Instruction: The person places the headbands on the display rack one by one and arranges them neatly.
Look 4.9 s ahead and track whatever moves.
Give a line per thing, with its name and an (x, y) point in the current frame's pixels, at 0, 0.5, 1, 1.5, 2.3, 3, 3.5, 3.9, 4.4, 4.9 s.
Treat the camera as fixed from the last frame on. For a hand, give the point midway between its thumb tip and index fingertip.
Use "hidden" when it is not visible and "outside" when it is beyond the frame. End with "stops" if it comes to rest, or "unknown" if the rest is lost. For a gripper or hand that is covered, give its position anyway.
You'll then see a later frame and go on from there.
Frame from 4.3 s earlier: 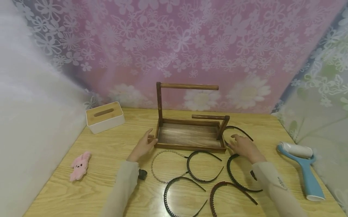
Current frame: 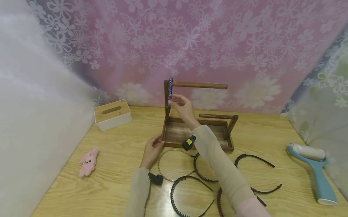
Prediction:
thick black toothed headband: (257, 173) (257, 173) (257, 173) (257, 173) (255, 171) (252, 160) (254, 150) (253, 134) (239, 106) (222, 100)
right hand: (173, 98) (181, 114) (205, 138) (234, 160) (245, 179) (246, 165) (256, 152) (259, 137) (245, 107) (225, 95)

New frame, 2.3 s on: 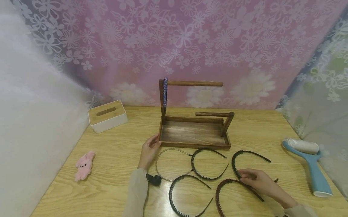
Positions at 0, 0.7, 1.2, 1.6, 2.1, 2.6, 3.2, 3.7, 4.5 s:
thick black toothed headband: (252, 168) (249, 157) (251, 147) (249, 131) (235, 104) (218, 98) (186, 95) (172, 95) (170, 92)
right hand: (242, 175) (243, 161) (253, 148) (255, 134) (241, 104) (221, 93) (191, 91) (176, 91) (176, 97)

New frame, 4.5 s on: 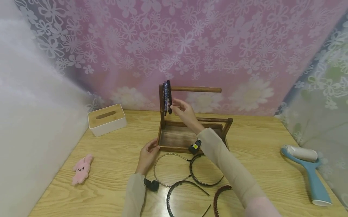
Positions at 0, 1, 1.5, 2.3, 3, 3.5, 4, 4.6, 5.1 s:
dark red toothed headband: (221, 198) (221, 198) (221, 198) (234, 206) (239, 199) (243, 174) (245, 153) (244, 119) (241, 98)
right hand: (175, 102) (201, 142) (224, 169) outside (236, 204) unknown

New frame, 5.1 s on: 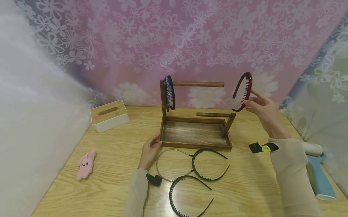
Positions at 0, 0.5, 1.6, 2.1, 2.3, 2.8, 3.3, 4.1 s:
dark red toothed headband: (244, 92) (214, 91) (174, 92) stops
right hand: (249, 94) (219, 91) (179, 90) (179, 97) (181, 104) (191, 128) (201, 163) (206, 177)

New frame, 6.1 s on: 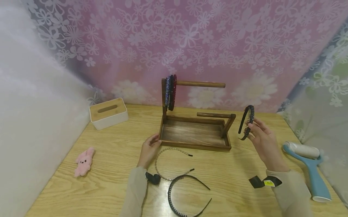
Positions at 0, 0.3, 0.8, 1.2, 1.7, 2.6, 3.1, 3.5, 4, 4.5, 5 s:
dark gray decorated headband: (247, 122) (241, 108) (227, 95) (208, 90) (184, 92) (177, 92) stops
right hand: (252, 120) (247, 105) (231, 88) (212, 85) (189, 88) (183, 93) (194, 109) (198, 134) (189, 174) (182, 205) (184, 211)

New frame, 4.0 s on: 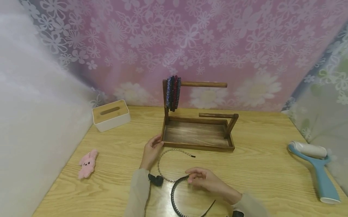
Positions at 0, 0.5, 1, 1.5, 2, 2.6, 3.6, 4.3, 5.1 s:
black toothed headband: (190, 197) (190, 197) (189, 196) (189, 193) (195, 181) (210, 157) (246, 108) (234, 99) (213, 92)
right hand: (191, 176) (185, 207) (187, 213) (188, 207) (195, 183) (216, 156) (250, 111) (240, 101) (217, 91)

